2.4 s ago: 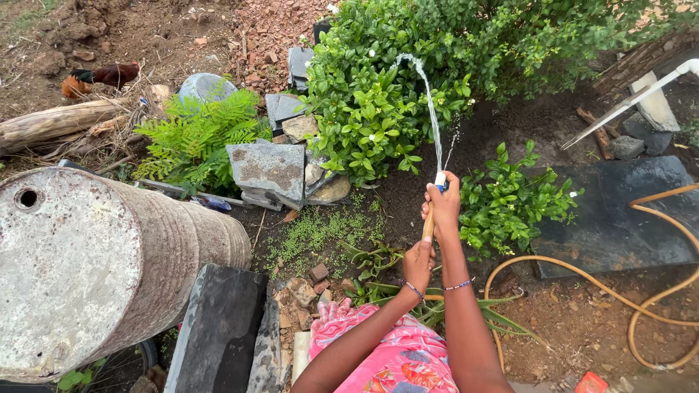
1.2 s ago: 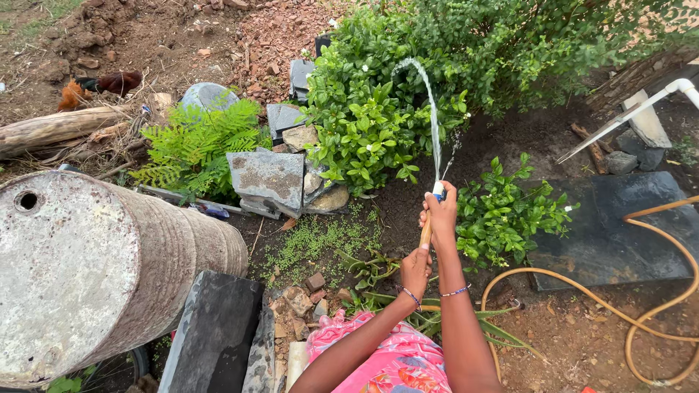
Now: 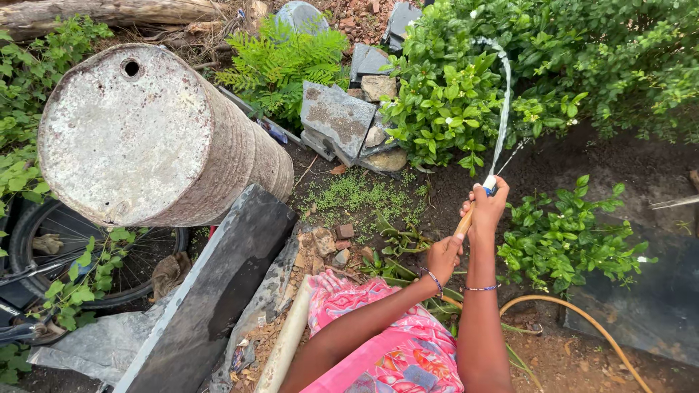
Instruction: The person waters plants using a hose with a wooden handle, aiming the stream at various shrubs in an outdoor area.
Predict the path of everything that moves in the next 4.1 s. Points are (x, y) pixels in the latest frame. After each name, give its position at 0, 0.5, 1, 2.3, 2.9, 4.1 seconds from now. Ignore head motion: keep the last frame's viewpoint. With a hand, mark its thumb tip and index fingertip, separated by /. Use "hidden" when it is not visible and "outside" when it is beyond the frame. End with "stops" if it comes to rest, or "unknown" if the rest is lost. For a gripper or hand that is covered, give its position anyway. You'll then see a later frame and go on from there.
orange garden hose with white and blue nozzle: (465, 223) (460, 232) (455, 235) (436, 206) stops
left hand: (458, 234)/(460, 253) (449, 251)/(452, 266) (439, 249)/(440, 266) (418, 213)/(426, 221) (415, 214)/(423, 221) (421, 217)/(429, 223)
right hand: (475, 186)/(491, 178) (470, 196)/(484, 187) (480, 199)/(496, 190) (465, 177)/(481, 173) (459, 176)/(474, 171) (457, 174)/(471, 170)

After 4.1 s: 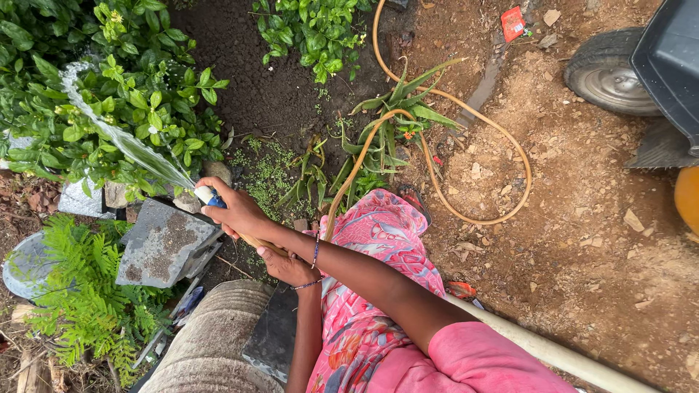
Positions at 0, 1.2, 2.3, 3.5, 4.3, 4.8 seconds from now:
orange garden hose with white and blue nozzle: (250, 238) (249, 237) (256, 227) (276, 225) (297, 219) (301, 199)
left hand: (261, 254)/(272, 232) (262, 252)/(278, 239) (265, 243)/(281, 224) (286, 242)/(308, 238) (312, 233)/(333, 228) (321, 209)/(340, 205)
right hand: (203, 212)/(197, 188) (206, 214)/(201, 191) (218, 201)/(213, 179) (238, 199)/(232, 178) (250, 202)/(240, 180) (246, 184)/(236, 164)

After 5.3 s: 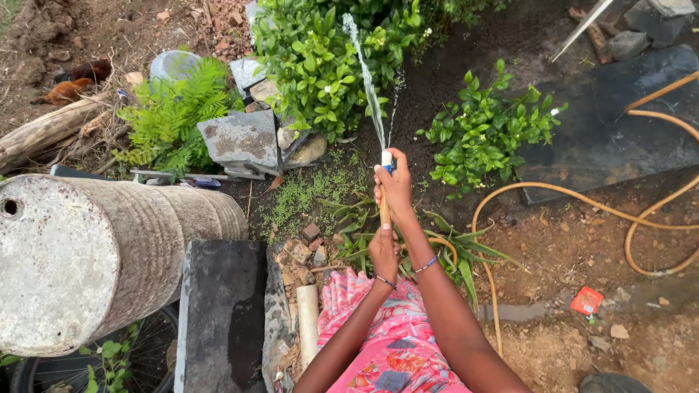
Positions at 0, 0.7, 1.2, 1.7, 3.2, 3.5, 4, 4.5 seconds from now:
orange garden hose with white and blue nozzle: (386, 209) (400, 204) (416, 200) (419, 199) (408, 193) (408, 191) (413, 189) (421, 186)
left hand: (384, 227)/(394, 241) (397, 223)/(407, 237) (417, 218)/(427, 230) (423, 216)/(422, 221) (409, 218)/(415, 231) (410, 217)/(416, 230) (416, 217)/(422, 230) (421, 215)/(425, 226)
right hand: (376, 168)/(384, 153) (389, 166)/(398, 150) (405, 158)/(415, 142) (408, 146)/(417, 128) (400, 137)/(408, 122) (400, 137)/(409, 122) (405, 136)/(414, 121) (414, 136)/(423, 122)

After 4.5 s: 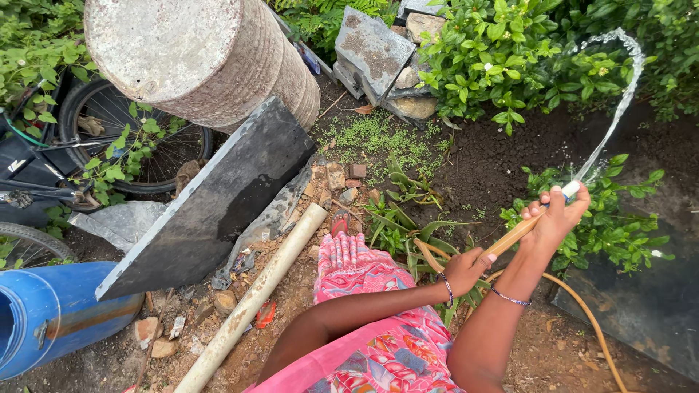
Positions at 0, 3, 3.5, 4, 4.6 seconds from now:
orange garden hose with white and blue nozzle: (516, 234) hidden (470, 119) (479, 146) (482, 176)

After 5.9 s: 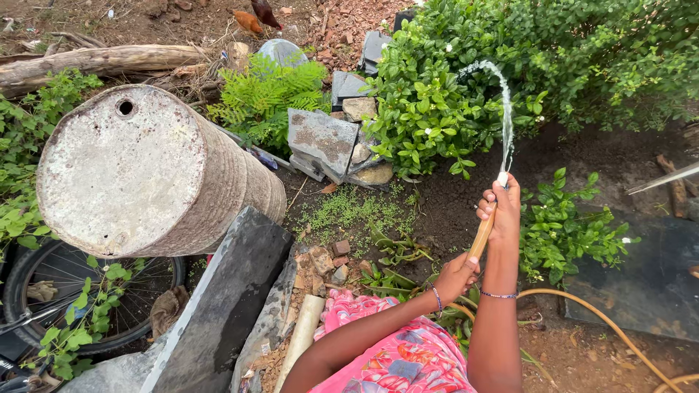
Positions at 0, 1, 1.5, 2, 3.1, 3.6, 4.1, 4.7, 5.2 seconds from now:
orange garden hose with white and blue nozzle: (483, 235) (478, 236) (477, 237) (476, 235) (466, 219) (459, 225) (454, 225) (455, 224) (460, 217)
left hand: (475, 258)/(475, 272) (471, 261)/(471, 275) (470, 259)/(470, 273) (469, 256)/(470, 271) (462, 233)/(465, 238) (457, 241)/(460, 238) (451, 241)/(456, 238) (451, 239)/(456, 236) (457, 231)/(459, 227)
right hand: (497, 182)/(504, 175) (491, 185)/(498, 179) (491, 184)/(498, 176) (489, 181)/(496, 174) (471, 182)/(481, 171) (465, 185)/(474, 174) (459, 185)/(469, 175) (459, 185)/(469, 174) (464, 178)/(474, 166)

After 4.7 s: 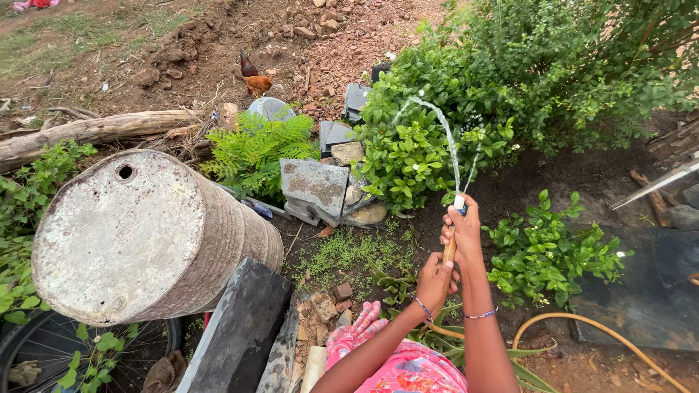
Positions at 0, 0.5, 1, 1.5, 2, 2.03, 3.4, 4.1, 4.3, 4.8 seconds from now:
orange garden hose with white and blue nozzle: (450, 247) (454, 240) (454, 238) (451, 243) (447, 248) (447, 249) (454, 272) (457, 270) (451, 263) (438, 258)
left hand: (449, 262)/(453, 259) (453, 254)/(455, 250) (453, 252)/(455, 250) (451, 260)/(453, 256) (447, 264)/(449, 261) (447, 264)/(449, 261) (452, 293)/(453, 304) (459, 288)/(452, 290) (453, 281)/(447, 283) (440, 275)/(435, 278)
right hand: (449, 209)/(457, 198) (453, 202)/(460, 190) (453, 200)/(461, 189) (451, 204)/(460, 193) (449, 209)/(458, 197) (449, 209)/(458, 198) (454, 232)/(463, 221) (457, 227)/(469, 213) (451, 221)/(463, 209) (439, 218)/(451, 208)

